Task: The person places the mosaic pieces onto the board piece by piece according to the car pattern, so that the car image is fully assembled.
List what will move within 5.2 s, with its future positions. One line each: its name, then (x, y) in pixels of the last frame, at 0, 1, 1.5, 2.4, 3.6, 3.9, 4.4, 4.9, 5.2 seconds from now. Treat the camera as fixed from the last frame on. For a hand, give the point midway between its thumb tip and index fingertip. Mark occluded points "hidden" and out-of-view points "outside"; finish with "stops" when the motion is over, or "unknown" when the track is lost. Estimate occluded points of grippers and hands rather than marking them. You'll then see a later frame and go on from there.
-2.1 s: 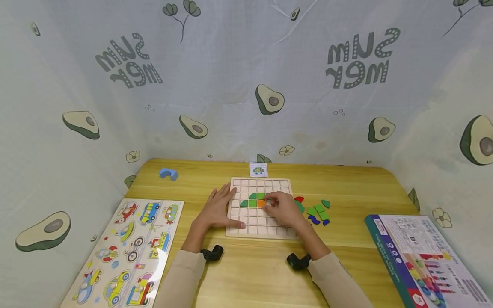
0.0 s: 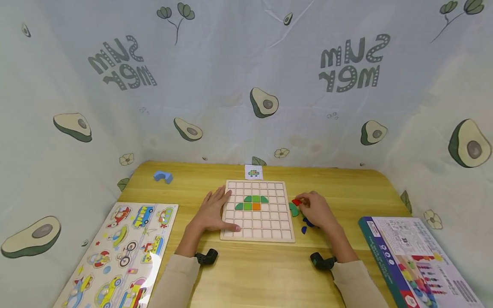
red mosaic tile: (297, 202) (292, 201) (274, 204) (265, 206) stops
right hand: (308, 204) (301, 204) (284, 207) (274, 209) (313, 202) (323, 202) (311, 205) (306, 202) (304, 203)

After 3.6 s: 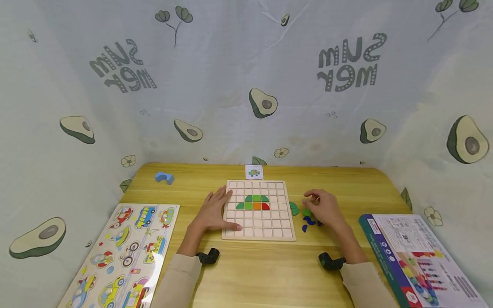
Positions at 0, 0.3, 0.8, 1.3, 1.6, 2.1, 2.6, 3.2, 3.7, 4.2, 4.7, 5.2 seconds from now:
dark green quarter-circle tile: (293, 205) (293, 205) (293, 205) (293, 201) (295, 200) (294, 200) (284, 204) (275, 206) stops
right hand: (313, 201) (323, 201) (311, 204) (306, 201) (305, 202) (303, 202) (294, 206) (285, 208) (284, 208) (295, 206) (320, 204) (336, 205)

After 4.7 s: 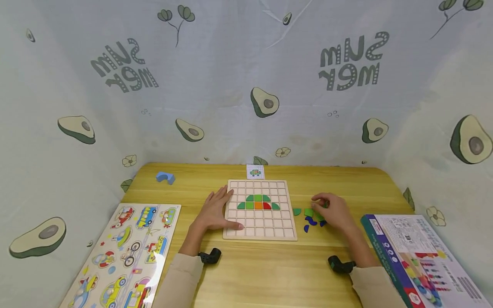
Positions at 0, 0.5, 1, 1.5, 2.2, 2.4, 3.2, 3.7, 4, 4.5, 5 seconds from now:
dark green quarter-circle tile: (324, 203) (325, 203) (325, 203) (323, 200) (285, 196) (272, 199) (247, 210) (242, 213) stops
right hand: (322, 204) (338, 205) (338, 206) (335, 203) (297, 200) (284, 202) (258, 212) (253, 215) (253, 214) (259, 213) (288, 205)

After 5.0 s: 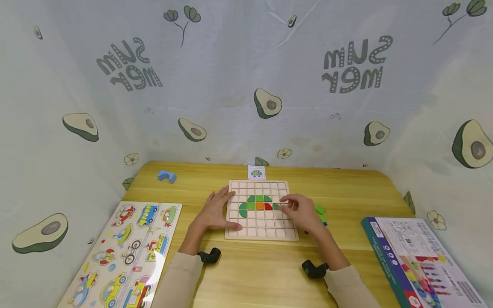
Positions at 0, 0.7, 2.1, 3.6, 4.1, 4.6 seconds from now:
light green square tile: (320, 210) (320, 210) (320, 206) (300, 202) (282, 204) (266, 209)
right hand: (289, 206) (330, 208) (332, 210) (312, 206) (294, 208) (278, 212)

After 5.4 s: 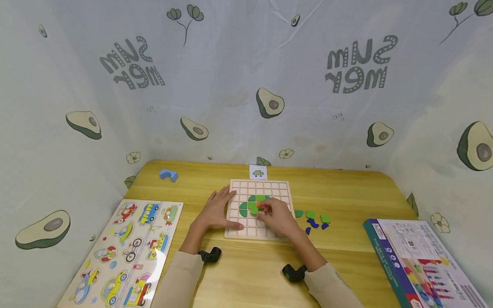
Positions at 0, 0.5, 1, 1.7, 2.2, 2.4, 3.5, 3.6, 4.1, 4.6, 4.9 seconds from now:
light green square tile: (310, 215) (310, 215) (310, 215) (310, 215) hidden hidden (311, 209) (310, 208) (310, 206) (295, 206) (282, 209)
right hand: (266, 213) (264, 215) (263, 216) (284, 210) (310, 210) (316, 211) (323, 212) (323, 212) (323, 209) (307, 209) (294, 212)

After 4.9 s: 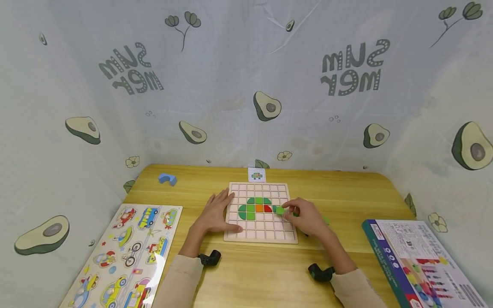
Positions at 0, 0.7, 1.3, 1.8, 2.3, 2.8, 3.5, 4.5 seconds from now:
light green square tile: (280, 210) (263, 215) stops
light green square tile: (324, 220) (324, 220) (324, 220) (324, 220) hidden hidden (319, 214) (312, 208)
right hand: (292, 213) (274, 219) (271, 218) (281, 216) (307, 216) (328, 219) (330, 216) (323, 212)

